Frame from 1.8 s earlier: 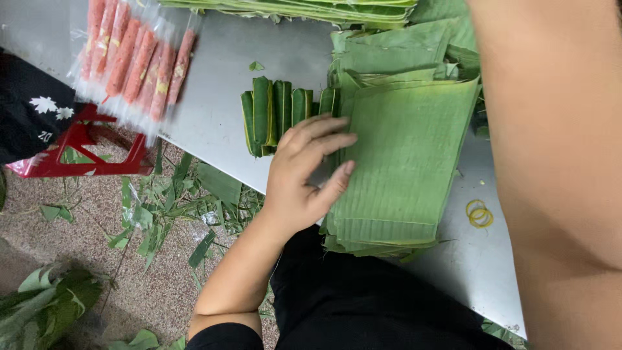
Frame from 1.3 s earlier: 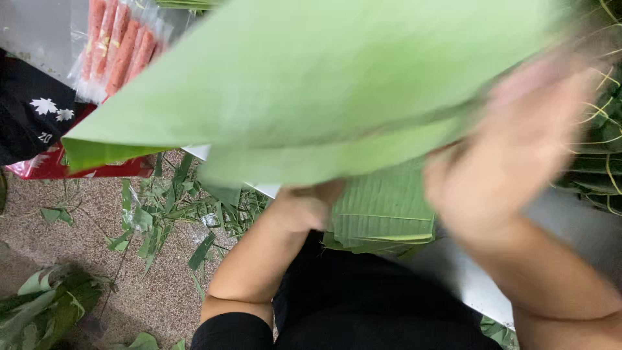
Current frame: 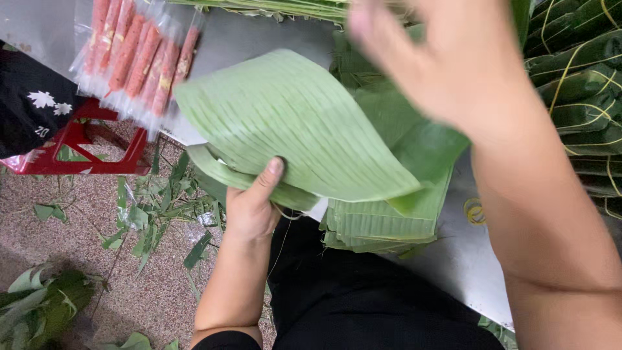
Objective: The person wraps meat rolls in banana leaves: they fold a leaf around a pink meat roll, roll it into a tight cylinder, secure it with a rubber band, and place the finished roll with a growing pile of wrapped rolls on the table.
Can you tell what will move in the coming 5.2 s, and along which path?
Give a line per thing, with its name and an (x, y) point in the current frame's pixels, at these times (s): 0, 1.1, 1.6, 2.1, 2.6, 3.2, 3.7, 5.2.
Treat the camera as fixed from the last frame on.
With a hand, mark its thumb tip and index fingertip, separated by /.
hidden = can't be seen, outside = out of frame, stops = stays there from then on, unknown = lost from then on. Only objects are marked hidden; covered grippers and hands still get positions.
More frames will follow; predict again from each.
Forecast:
large banana leaf wrapper: (292, 131) (365, 146) (403, 131) (301, 138) (293, 128) (435, 127) (390, 154) (404, 146)
narrow leaf scrap: (238, 177) (288, 147) (259, 179) hidden hidden hidden hidden hidden
left hand: (276, 163)/(269, 137) (331, 210)/(333, 195) (269, 231)/(229, 184) (289, 185)/(292, 164) (302, 180)/(259, 130) (152, 175)/(194, 169) (374, 204)/(384, 173) (371, 245)/(378, 210)

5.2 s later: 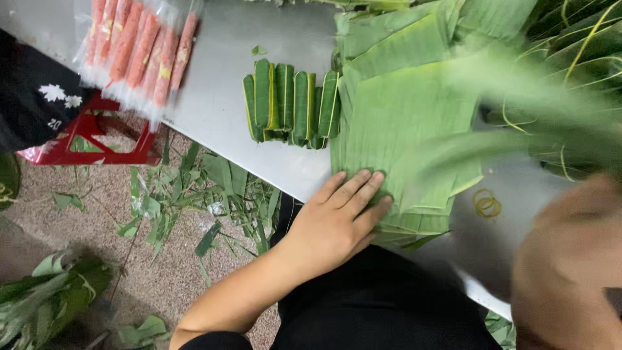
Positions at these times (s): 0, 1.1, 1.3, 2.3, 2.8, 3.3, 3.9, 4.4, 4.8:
large banana leaf wrapper: (408, 134) (456, 115) (456, 115) (456, 115) (456, 115) (456, 115) (456, 115) (454, 87) (430, 104)
bunch of small leaf sheets: (520, 107) (401, 132) (399, 133) (394, 131) (394, 131) (395, 133) (404, 116) (401, 92) (395, 141)
pink meat roll in plastic: (185, 52) (202, 164) (319, 199) (419, 149) (394, 171) (394, 177) hidden hidden hidden
left hand: (376, 237)/(384, 201) (200, 162)/(191, 153) (299, 202)/(294, 176) (369, 198)/(369, 162) (362, 174)/(355, 164) (374, 200)/(382, 172) (389, 168)/(387, 150) (381, 153)/(385, 133) (374, 200)/(385, 181)
right hand: (514, 203)/(554, 183) (379, 214)/(377, 180) (393, 206)/(385, 179) (436, 178)/(461, 150) (411, 178)/(422, 151) (403, 195)/(401, 175) (408, 175)/(410, 156) (413, 136)/(409, 112) (406, 190)/(403, 156)

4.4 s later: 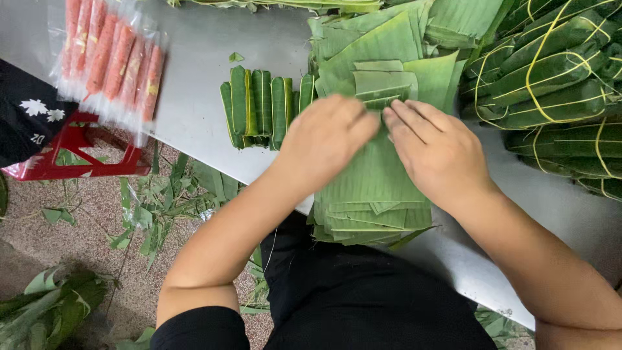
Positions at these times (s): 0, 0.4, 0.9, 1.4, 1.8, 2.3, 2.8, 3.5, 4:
large banana leaf wrapper: (423, 87) (400, 106) (400, 119) (392, 117) (379, 117) (373, 175) (315, 160) (314, 196) (363, 202)
bunch of small leaf sheets: (381, 92) (377, 141) (382, 152) (385, 138) hidden hidden hidden hidden hidden
left hand: (366, 153)/(368, 134) (361, 201)/(370, 181) (373, 190)/(373, 170) (374, 165)/(375, 143) (369, 149)/(369, 110) (373, 193)/(372, 150) (285, 155)/(281, 140) (333, 214)/(316, 144) (359, 238)/(356, 157)
right hand: (396, 135)/(390, 112) (391, 189)/(386, 156) (388, 197)/(387, 175) (389, 168)/(389, 146) (388, 146)/(385, 119) (405, 163)/(389, 140) (456, 152)/(435, 152) (332, 243)/(315, 194) (369, 235)/(366, 179)

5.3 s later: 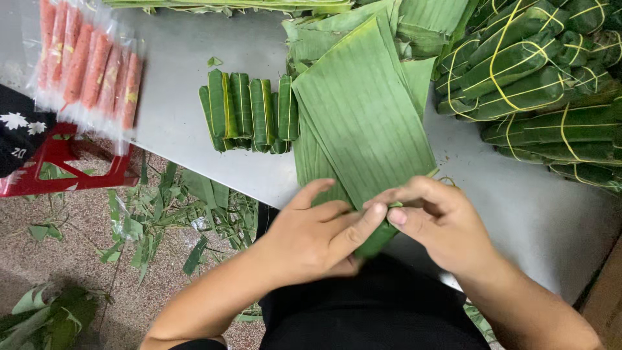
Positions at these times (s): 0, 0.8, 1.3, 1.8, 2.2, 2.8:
large banana leaf wrapper: (379, 231) (377, 221) (357, 214) (334, 180) (254, 154) (338, 185)
yellow rubber band: hidden (433, 188) (381, 181) (335, 193) (301, 200) (344, 190)
left hand: (361, 264)/(381, 204) (377, 274)/(372, 178) (364, 268)/(352, 179) (347, 227)/(321, 143) (280, 185)/(283, 132) (362, 231)/(312, 151)
right hand: (394, 213)/(388, 204) (439, 197)/(446, 187) (422, 181)/(409, 186) (360, 242)/(372, 236) (366, 258)/(364, 241) (358, 234)/(340, 189)

